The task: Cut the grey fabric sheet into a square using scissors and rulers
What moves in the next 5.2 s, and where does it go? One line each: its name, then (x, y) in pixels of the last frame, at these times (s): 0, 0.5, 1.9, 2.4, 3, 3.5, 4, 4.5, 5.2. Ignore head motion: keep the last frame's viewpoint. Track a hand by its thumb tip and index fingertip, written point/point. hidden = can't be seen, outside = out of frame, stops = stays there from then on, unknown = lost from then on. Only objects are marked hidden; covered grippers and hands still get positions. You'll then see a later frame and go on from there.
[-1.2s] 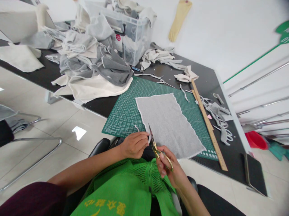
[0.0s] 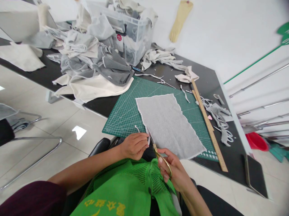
gold-handled scissors: (156, 149) (155, 148) (156, 149) (155, 148) (154, 148) (170, 166) (181, 145) (174, 167) (170, 154)
grey fabric sheet: (168, 126) (168, 126) (168, 126) (168, 126) (167, 126) (169, 128) (175, 126) stops
left hand: (147, 146)/(148, 146) (147, 147)/(149, 147) (146, 147)/(148, 147) (146, 148)/(147, 148) (146, 143)/(148, 143) (149, 136)/(151, 132) (154, 129)/(155, 122) (149, 129)/(153, 132) (151, 129)/(153, 130)
right hand: (158, 156)/(156, 153) (157, 153)/(154, 150) (159, 155)/(155, 151) (158, 151)/(155, 150) (157, 156)/(154, 151) (181, 177)/(168, 167) (191, 151)/(181, 148) (191, 184)/(171, 168) (182, 163)/(169, 157)

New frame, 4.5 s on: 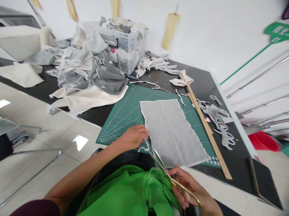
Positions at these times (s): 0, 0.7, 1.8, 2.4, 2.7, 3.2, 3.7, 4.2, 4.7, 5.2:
gold-handled scissors: (170, 177) (165, 163) (150, 155) (151, 157) (150, 156) (150, 154) (151, 156) (151, 156) (149, 154) (150, 153)
grey fabric sheet: (171, 133) (170, 134) (165, 133) stops
left hand: (144, 137)/(148, 140) (145, 136)/(148, 137) (143, 145)/(145, 143) (143, 146)/(145, 144) (143, 146)/(145, 144) (142, 147)/(145, 144) (143, 146)/(145, 144) (142, 147)/(145, 145) stops
right hand: (187, 197)/(167, 178) (177, 173)/(165, 166) (152, 162)/(150, 158) (152, 165)/(150, 159) (151, 164)/(150, 159) (151, 161)/(149, 157) (153, 162)/(150, 158) (154, 160)/(151, 158) (152, 158)/(151, 156) (153, 156)/(151, 156)

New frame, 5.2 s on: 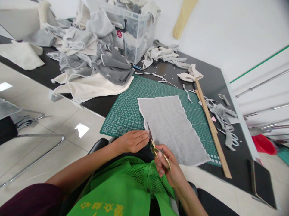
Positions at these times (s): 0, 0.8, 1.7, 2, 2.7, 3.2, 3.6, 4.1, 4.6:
gold-handled scissors: (154, 148) (155, 150) (154, 149) (153, 147) (154, 149) (154, 149) (154, 150) (155, 153) (156, 155)
left hand: (146, 143)/(149, 140) (145, 143)/(148, 142) (145, 146)/(148, 143) (145, 146)/(148, 144) (146, 138)/(149, 135) (145, 138)/(149, 136) stops
right hand: (157, 151)/(154, 150) (158, 154)/(154, 152) (156, 153)/(154, 151) (156, 151)/(154, 150) (156, 153)/(154, 152) (155, 154)/(154, 151) (157, 156)/(154, 153) (157, 158)/(154, 155) (159, 160)/(155, 156)

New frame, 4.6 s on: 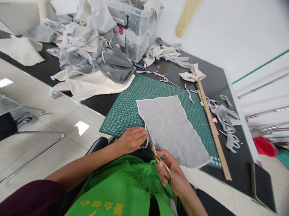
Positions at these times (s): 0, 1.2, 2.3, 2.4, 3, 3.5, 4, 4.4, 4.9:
gold-handled scissors: (156, 155) (155, 153) (156, 154) (156, 154) (155, 152) (153, 150) (153, 150) (152, 151) (151, 149)
right hand: (159, 161)/(155, 156) (156, 159)/(153, 155) (157, 162)/(154, 157) (157, 162)/(154, 156) (156, 159)/(153, 154) (154, 156)/(152, 153) (153, 157)/(152, 154) (152, 159)/(151, 155) (150, 156)/(151, 152)

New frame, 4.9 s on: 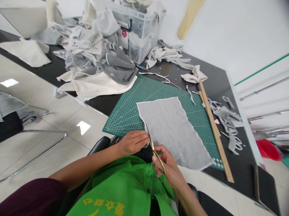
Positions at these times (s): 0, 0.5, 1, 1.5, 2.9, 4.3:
gold-handled scissors: (153, 149) (153, 149) (154, 151) (154, 153) (158, 159) (169, 174)
grey fabric sheet: (172, 131) (171, 131) (171, 131) (172, 132) (172, 133) (179, 135)
left hand: (145, 142)/(150, 141) (145, 143)/(150, 142) (145, 143)/(150, 142) (145, 143)/(150, 142) (141, 133)/(146, 131) (149, 134)/(154, 131)
right hand: (152, 155)/(152, 152) (153, 156)/(153, 153) (156, 158)/(154, 154) (154, 161)/(153, 155) (166, 168)/(159, 164) (175, 185)/(166, 171)

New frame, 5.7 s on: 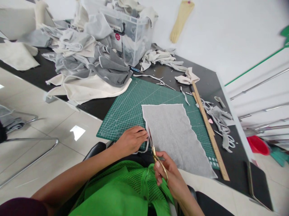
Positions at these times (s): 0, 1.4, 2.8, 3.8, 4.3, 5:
gold-handled scissors: (154, 152) (155, 156) (155, 156) (155, 162) (152, 154) (153, 156)
left hand: (146, 141)/(151, 137) (144, 135)/(149, 134) (143, 138)/(150, 138) stops
right hand: (156, 160)/(153, 157) (158, 162)/(153, 158) (159, 161)/(155, 159) (158, 172)/(154, 168) (154, 161)/(152, 159) (154, 163)/(152, 160)

